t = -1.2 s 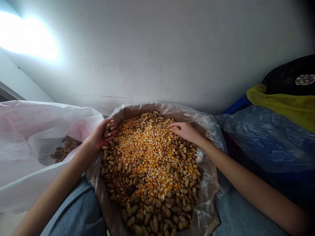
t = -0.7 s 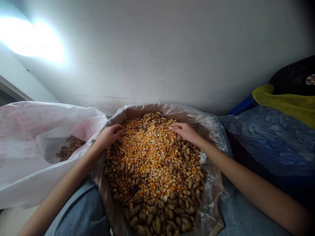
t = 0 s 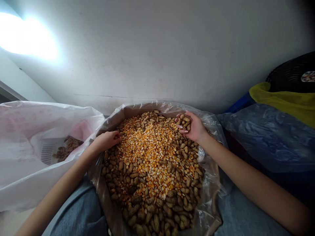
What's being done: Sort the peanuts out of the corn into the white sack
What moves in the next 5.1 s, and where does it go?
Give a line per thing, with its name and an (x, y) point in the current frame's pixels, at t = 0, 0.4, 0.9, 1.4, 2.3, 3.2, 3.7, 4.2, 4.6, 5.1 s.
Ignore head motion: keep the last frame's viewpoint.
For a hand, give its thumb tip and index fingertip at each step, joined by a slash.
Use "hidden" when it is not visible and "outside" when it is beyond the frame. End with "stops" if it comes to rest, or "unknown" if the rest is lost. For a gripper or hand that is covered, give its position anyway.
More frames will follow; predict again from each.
handful of peanuts in shells: (113, 138) (109, 133) (105, 130) (113, 136) hidden hidden hidden hidden hidden hidden
handful of peanuts in shells: (185, 123) (182, 127) (177, 130) (179, 126) (150, 118) hidden hidden hidden hidden hidden
heap of corn kernels and peanuts: (149, 153) (149, 153) (149, 153) (149, 153) (149, 153) (149, 153) (149, 153) (153, 144) (143, 143) (149, 134)
left hand: (121, 139)/(119, 139) (114, 123)/(117, 126) (110, 120)/(113, 124) (123, 134)/(122, 135) (29, 133)/(23, 126) (121, 142)/(118, 133) (139, 141)/(140, 133) (132, 125)/(132, 124) (135, 122)/(142, 121) (145, 115)/(145, 111)
right hand: (185, 113)/(180, 116) (176, 119)/(174, 118) (168, 128)/(170, 130) (170, 125)/(170, 126) (140, 121)/(143, 118) (184, 124)/(182, 122) (183, 127)/(182, 125) (177, 127)/(173, 126) (147, 124)/(140, 126) (154, 113)/(152, 111)

